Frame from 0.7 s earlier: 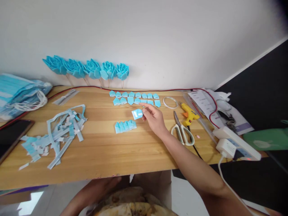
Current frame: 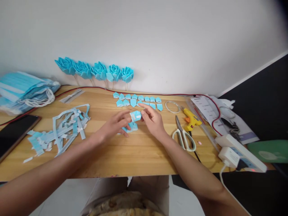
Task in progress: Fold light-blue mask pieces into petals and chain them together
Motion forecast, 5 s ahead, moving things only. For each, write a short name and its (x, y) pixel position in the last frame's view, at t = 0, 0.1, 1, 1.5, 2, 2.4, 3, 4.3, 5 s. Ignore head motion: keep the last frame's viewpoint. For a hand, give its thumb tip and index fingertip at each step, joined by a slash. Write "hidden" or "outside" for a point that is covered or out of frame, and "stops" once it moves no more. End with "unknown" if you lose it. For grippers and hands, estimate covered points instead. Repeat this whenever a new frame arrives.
left hand: (133, 118)/(133, 113) (136, 117)/(136, 119) (130, 118)/(127, 123) (129, 117)/(126, 123) (130, 119)/(130, 122) (131, 118)/(131, 120) (129, 121)/(131, 122) (126, 111)/(127, 112) (132, 121)/(127, 125)
right hand: (142, 112)/(138, 105) (143, 111)/(139, 105) (138, 115)/(139, 120) (137, 116)/(138, 122) (139, 116)/(139, 120) (136, 119)/(136, 121) (135, 121)/(133, 123) (138, 117)/(138, 121) (135, 123)/(136, 125)

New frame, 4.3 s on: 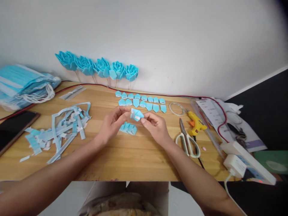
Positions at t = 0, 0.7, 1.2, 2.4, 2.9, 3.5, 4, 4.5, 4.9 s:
light-blue folded mask piece: (137, 115) (135, 121) (132, 118) (137, 118) (137, 118) (136, 115) (134, 120) (136, 121) (135, 117)
left hand: (129, 113)/(130, 113) (135, 124)/(129, 127) (134, 120)/(131, 123) (133, 122)/(134, 123) (132, 121)/(133, 125) (128, 112)/(128, 109) (134, 121)/(130, 125) (134, 121)/(130, 127) (131, 119)/(127, 126)
right hand: (141, 119)/(142, 123) (138, 125)/(139, 128) (138, 123)/(136, 126) (138, 123)/(137, 127) (139, 124)/(137, 127) (141, 121)/(139, 125) (138, 124)/(138, 127) (140, 123)/(141, 126) (141, 121)/(139, 120)

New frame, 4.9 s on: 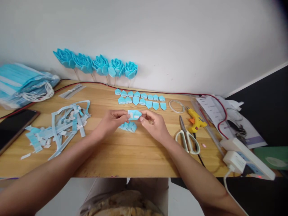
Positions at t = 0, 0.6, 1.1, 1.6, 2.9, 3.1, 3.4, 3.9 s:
left hand: (131, 116)/(127, 124) (133, 117)/(129, 124) (134, 118)/(127, 125) (131, 115)/(125, 124) (134, 118)/(135, 119) (132, 119)/(134, 121) stops

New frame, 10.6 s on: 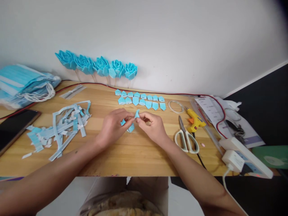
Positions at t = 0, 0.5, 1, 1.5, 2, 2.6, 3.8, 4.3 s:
left hand: (133, 118)/(134, 121) (131, 120)/(132, 123) (132, 120)/(133, 123) (130, 120)/(132, 123) (133, 114)/(134, 112) (135, 121)/(131, 124) (134, 117)/(129, 123) (134, 118)/(128, 123)

